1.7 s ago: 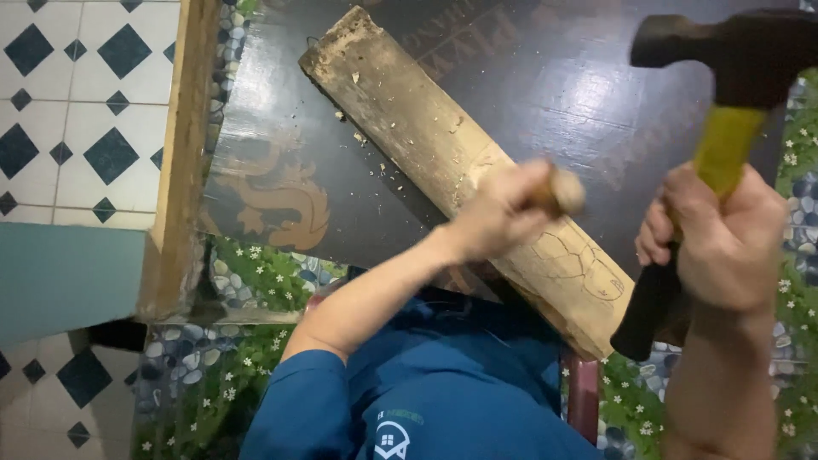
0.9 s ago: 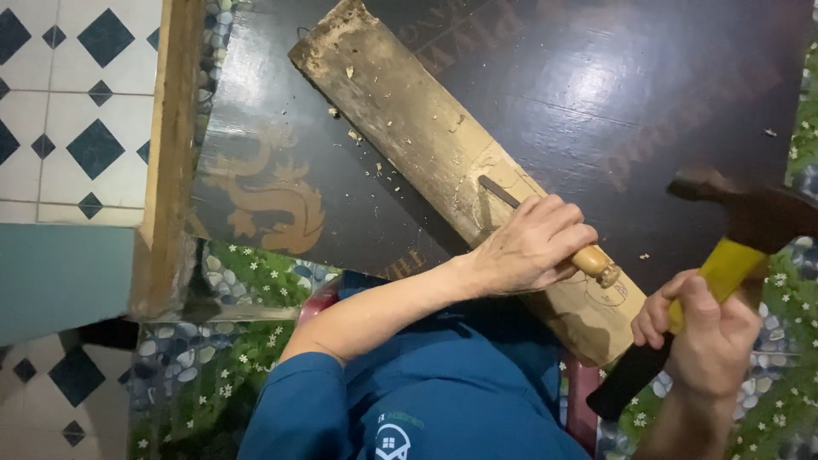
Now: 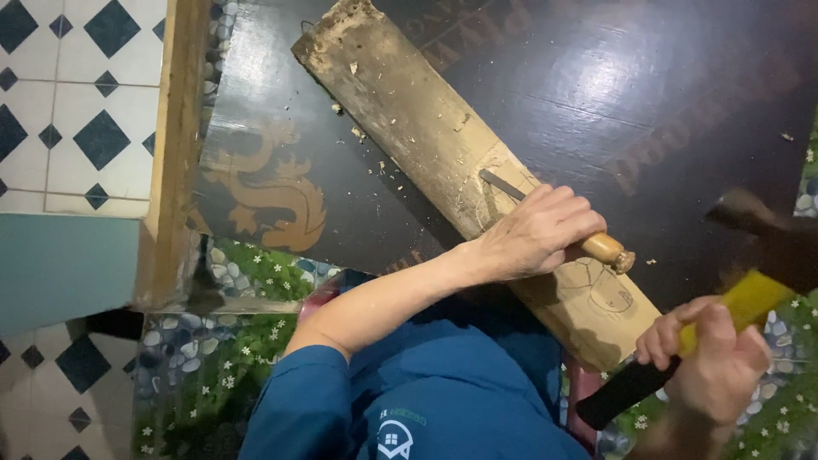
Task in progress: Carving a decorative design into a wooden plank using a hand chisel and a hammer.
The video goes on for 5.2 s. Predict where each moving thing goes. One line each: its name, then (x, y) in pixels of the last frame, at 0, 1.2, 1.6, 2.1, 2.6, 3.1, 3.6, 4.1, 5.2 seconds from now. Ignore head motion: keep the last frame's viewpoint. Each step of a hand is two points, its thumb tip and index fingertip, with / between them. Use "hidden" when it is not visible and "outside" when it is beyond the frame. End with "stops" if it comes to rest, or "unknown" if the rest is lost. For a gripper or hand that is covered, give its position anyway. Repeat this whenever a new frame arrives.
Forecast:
chisel with wooden handle: (559, 220) (560, 223) (559, 217) (555, 216) (554, 208) (553, 203) (557, 213) (553, 211) (526, 161)
claw hammer with yellow and black handle: (734, 310) (725, 347) (697, 351) (690, 354) (661, 327) (677, 330) (688, 335) stops
left hand: (583, 232)/(593, 233) (592, 230)/(600, 233) (597, 225)/(591, 232) (578, 216)/(586, 228) (568, 206)/(582, 219) (572, 200)/(581, 214) (582, 214)/(584, 225) (581, 211)/(580, 222) (569, 172)/(564, 165)
right hand: (704, 303)/(681, 324) (734, 359)/(677, 345) (700, 359)/(655, 356) (689, 360)/(643, 361) (640, 326)/(616, 343) (664, 335)/(632, 339) (673, 326)/(644, 343) stops

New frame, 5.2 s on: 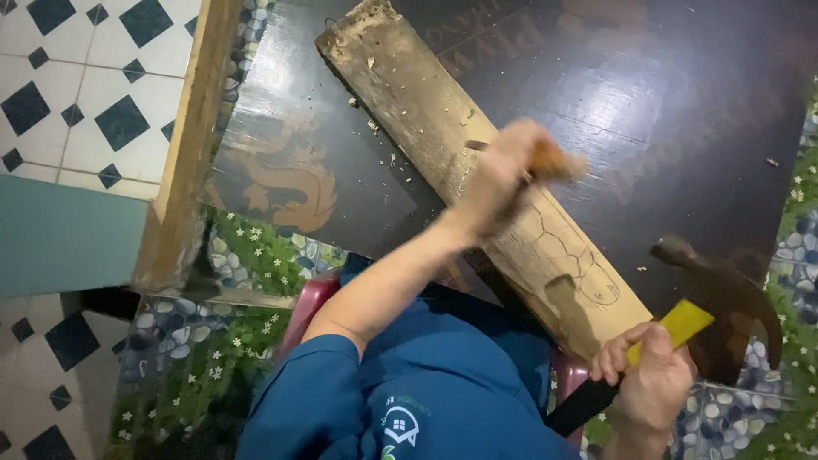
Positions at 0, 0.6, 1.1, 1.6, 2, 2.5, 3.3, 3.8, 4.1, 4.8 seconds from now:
chisel with wooden handle: (527, 157) (438, 128) (581, 204) (575, 191) (567, 187) (577, 193) (572, 184) (560, 177) (573, 188) (566, 177)
claw hammer with yellow and black handle: (670, 332) (651, 319) (680, 318) (683, 318) (694, 335) (706, 337) (667, 314) (643, 300) (685, 316) (682, 313)
left hand: (565, 170)/(561, 162) (460, 124)/(461, 114) (609, 195)/(598, 215) (591, 178)/(589, 203) (595, 177)/(585, 198) (606, 188)/(596, 203) (629, 199)/(594, 200) (619, 190)/(584, 190) (629, 198)/(598, 200) (626, 194)/(592, 191)
right hand: (653, 321)/(628, 340) (633, 312)/(611, 338) (662, 307)/(641, 330) (664, 308)/(643, 326) (677, 329)/(649, 338) (692, 338)/(657, 341) (650, 306)/(623, 327) (620, 296)/(600, 320) (663, 305)/(641, 325) (659, 306)/(632, 324)

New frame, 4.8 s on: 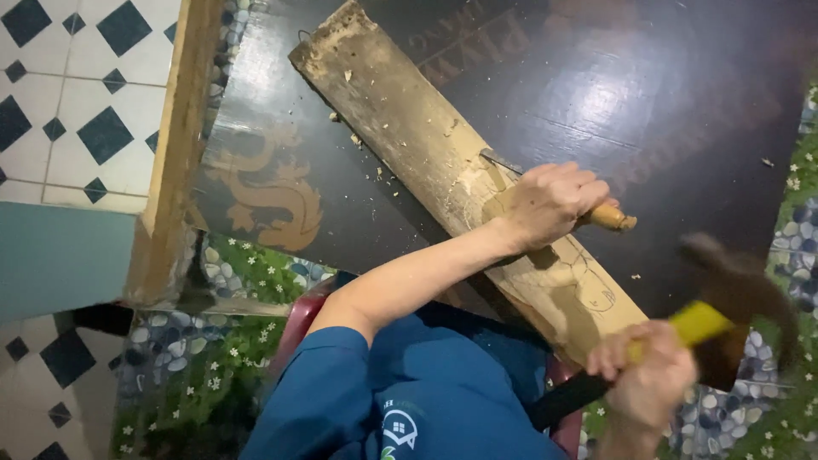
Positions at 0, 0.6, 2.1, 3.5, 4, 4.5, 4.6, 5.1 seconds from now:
claw hammer with yellow and black handle: (680, 331) (684, 332) (698, 337) (679, 324) (674, 324) (663, 314) (702, 327) (692, 321)
left hand: (620, 209)/(586, 204) (624, 211)/(592, 209) (621, 198)/(585, 200) (623, 211)/(589, 210) (620, 201)/(586, 204) (618, 192)/(583, 197) (621, 194)/(584, 198) (624, 203)/(591, 204)
right hand: (656, 323)/(628, 341) (663, 323)/(639, 341) (672, 335)/(646, 343) (651, 313)/(628, 340) (648, 314)/(625, 339) (668, 329)/(614, 329) (674, 314)/(643, 338) (663, 310)/(640, 333)

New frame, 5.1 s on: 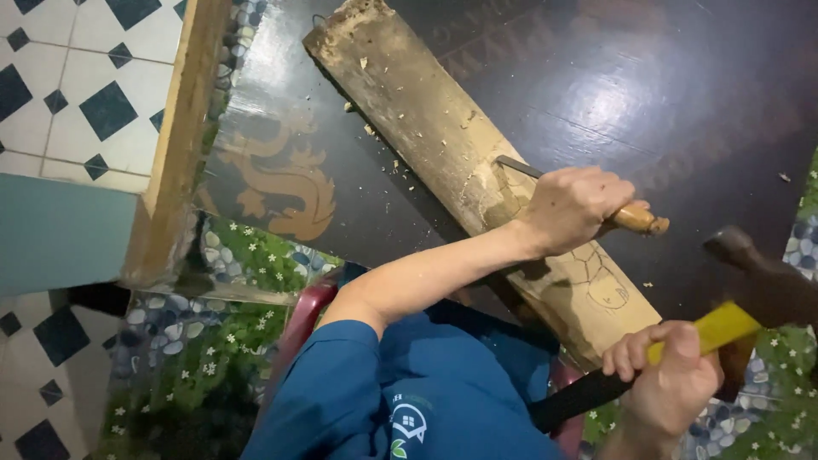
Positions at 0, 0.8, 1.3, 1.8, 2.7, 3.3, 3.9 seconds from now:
chisel with wooden handle: (583, 194) (582, 186) (580, 186) (575, 181) (575, 190) (567, 186) (488, 138)
claw hammer with yellow and black handle: (706, 333) (717, 328) (677, 321) (707, 336) (713, 334) (659, 310) (686, 311)
left hand: (647, 212)/(611, 210) (645, 207)/(611, 196) (636, 190)/(610, 197) (634, 184)/(601, 193) (635, 200)/(606, 199) (629, 195)/(593, 196) (552, 141)/(565, 132)
right hand: (677, 320)/(651, 342) (687, 317)/(663, 343) (677, 345)/(630, 336) (677, 323)/(642, 346) (686, 331)/(659, 342) (647, 314)/(606, 335) (659, 304)/(639, 328)

